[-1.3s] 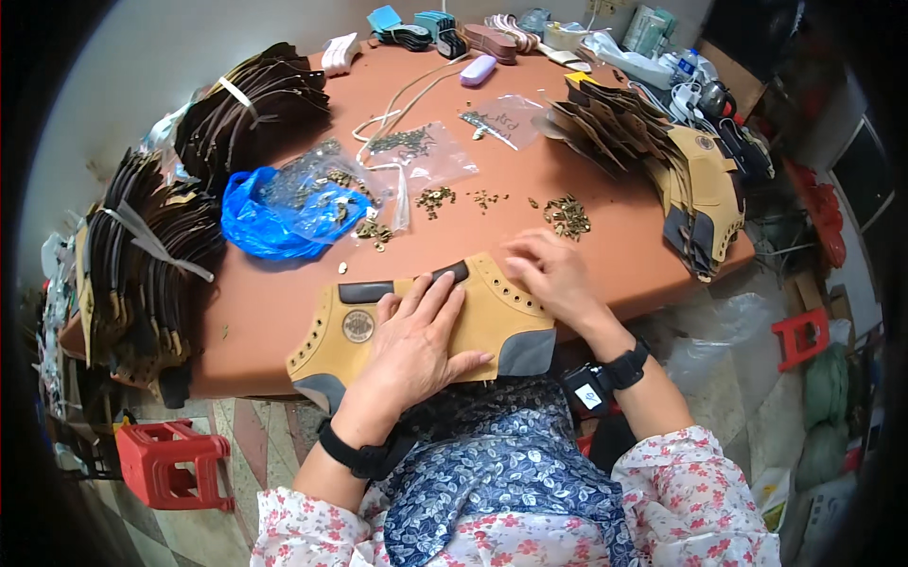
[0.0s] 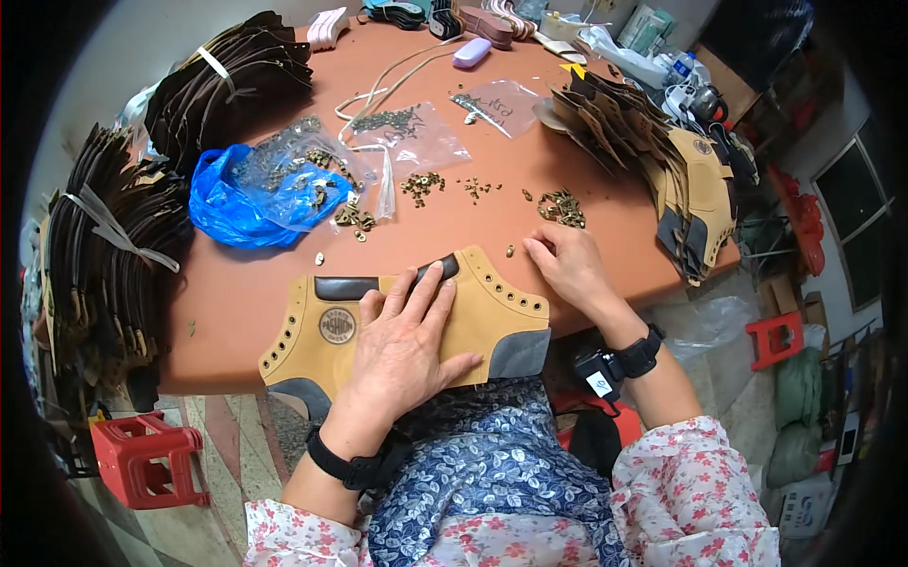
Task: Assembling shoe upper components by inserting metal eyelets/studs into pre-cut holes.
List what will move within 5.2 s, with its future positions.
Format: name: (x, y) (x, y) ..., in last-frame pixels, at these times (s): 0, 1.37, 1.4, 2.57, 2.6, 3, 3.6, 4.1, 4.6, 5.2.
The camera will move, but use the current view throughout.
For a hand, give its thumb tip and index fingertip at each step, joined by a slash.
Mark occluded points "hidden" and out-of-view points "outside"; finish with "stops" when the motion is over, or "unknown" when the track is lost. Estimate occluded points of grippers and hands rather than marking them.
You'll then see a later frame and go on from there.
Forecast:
brass lace hook: (509, 251) (467, 254) stops
small brass rivet: hidden hidden hidden hidden hidden (474, 195) (472, 252) stops
left hand: (470, 360)/(446, 285) (479, 352)/(451, 269) (480, 349)/(452, 267) (486, 329)/(459, 262) stops
right hand: (527, 243)/(529, 242) (488, 258)/(479, 246) (488, 259)/(478, 247) (486, 198)/(486, 190) (485, 196)/(486, 188) (481, 195)/(483, 191) (483, 251)/(481, 245) (478, 256)/(479, 252) (485, 253)/(485, 247) (478, 258)/(480, 251)

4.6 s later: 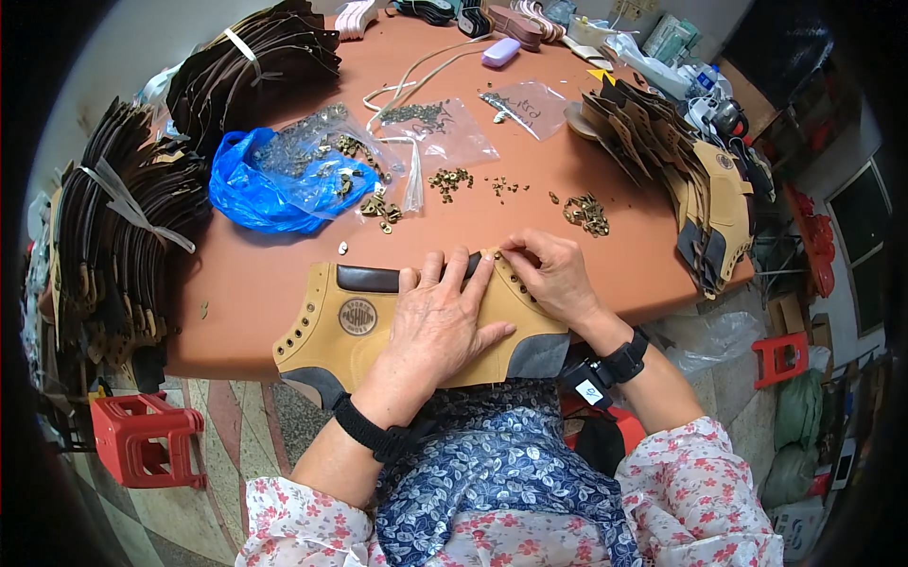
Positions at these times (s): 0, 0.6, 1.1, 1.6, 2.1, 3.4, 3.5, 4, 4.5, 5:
brass lace hook: hidden hidden hidden hidden hidden (569, 253) (569, 253) (567, 250) (494, 267) (493, 269)
right hand: (509, 252)/(510, 247) (502, 257)/(504, 251) (505, 255)/(507, 249) (511, 270)/(504, 259) (517, 248)/(508, 237) (607, 227)/(603, 221) (609, 237)/(607, 232) (571, 254)/(575, 248) (504, 274)/(505, 266) (512, 273)/(512, 264)

